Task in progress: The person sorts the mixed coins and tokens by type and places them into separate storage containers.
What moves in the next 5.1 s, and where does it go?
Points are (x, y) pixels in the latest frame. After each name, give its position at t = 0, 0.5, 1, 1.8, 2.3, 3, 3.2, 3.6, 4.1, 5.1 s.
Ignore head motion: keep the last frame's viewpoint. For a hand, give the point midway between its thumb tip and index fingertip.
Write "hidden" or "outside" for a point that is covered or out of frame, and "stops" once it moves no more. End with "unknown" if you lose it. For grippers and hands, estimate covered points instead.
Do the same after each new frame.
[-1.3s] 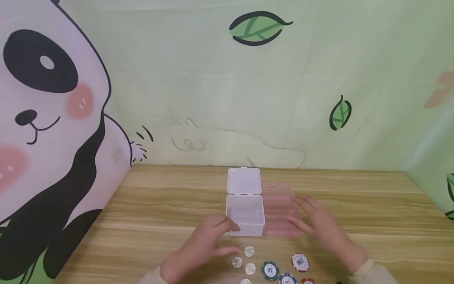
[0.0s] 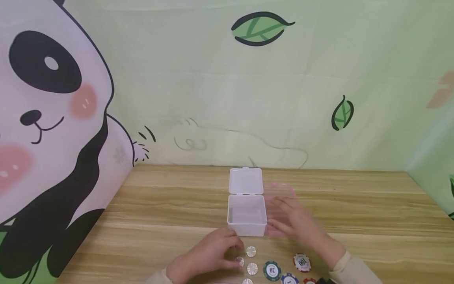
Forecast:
silver coin: (240, 262) (240, 262) (240, 262) (238, 261) (237, 262) (223, 259) (220, 258) (211, 256) stops
left hand: (238, 251) (238, 254) (237, 252) (235, 252) (233, 251) (232, 251) (232, 246) (228, 231) (227, 209) (228, 209)
right hand: (263, 204) (257, 207) (257, 207) (257, 207) (257, 207) (258, 207) (258, 207) (259, 203) (255, 214) (245, 243)

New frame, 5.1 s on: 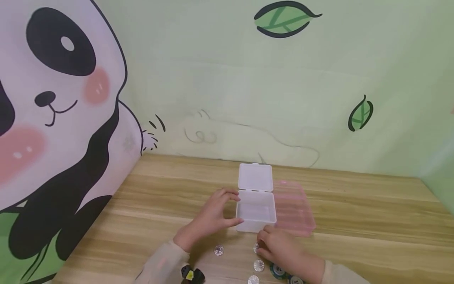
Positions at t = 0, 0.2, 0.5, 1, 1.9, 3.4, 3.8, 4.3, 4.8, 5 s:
silver coin: (257, 248) (257, 248) (257, 248) (258, 248) (256, 210) (244, 216) stops
right hand: (254, 240) (253, 241) (254, 241) (254, 240) (253, 205) (241, 208) (241, 208) (247, 198) (255, 220) (254, 235)

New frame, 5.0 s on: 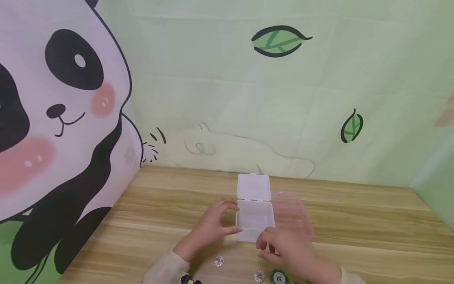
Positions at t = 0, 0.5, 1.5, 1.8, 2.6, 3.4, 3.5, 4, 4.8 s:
silver coin: (259, 276) (259, 276) (257, 276) (257, 274) (258, 263) (263, 223) (261, 220) (253, 221) (249, 225)
right hand: (254, 243) (253, 264) (252, 266) (253, 265) (253, 254) (257, 213) (255, 212) (248, 214) (246, 217)

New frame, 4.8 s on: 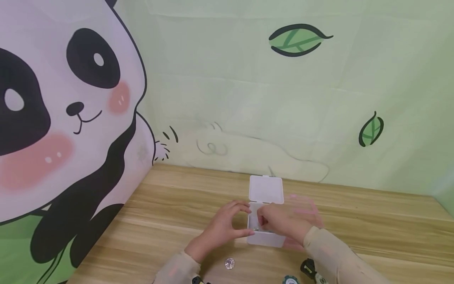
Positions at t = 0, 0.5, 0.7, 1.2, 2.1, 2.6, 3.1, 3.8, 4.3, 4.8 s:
right hand: (258, 219) (258, 218) (259, 217) (260, 213) (268, 215) (265, 238) (261, 261) (259, 281) outside outside

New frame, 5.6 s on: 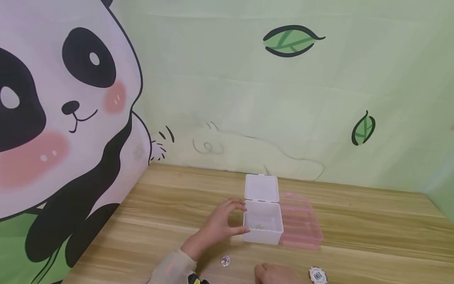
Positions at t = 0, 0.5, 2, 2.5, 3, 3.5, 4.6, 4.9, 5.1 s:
silver coin: hidden hidden (265, 224) (260, 217) (254, 222) (252, 225) hidden hidden hidden
right hand: (253, 280) (253, 281) (262, 216) (257, 209) (249, 215) (248, 218) (252, 215) (253, 212) (254, 211)

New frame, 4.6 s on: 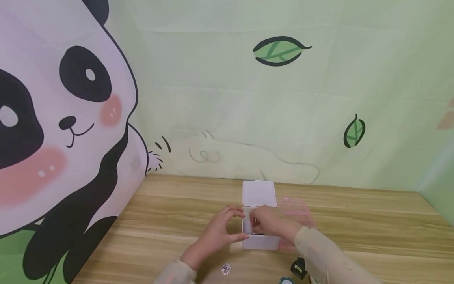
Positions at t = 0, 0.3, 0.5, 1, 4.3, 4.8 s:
right hand: (250, 221) (250, 218) (251, 217) (253, 221) outside unknown

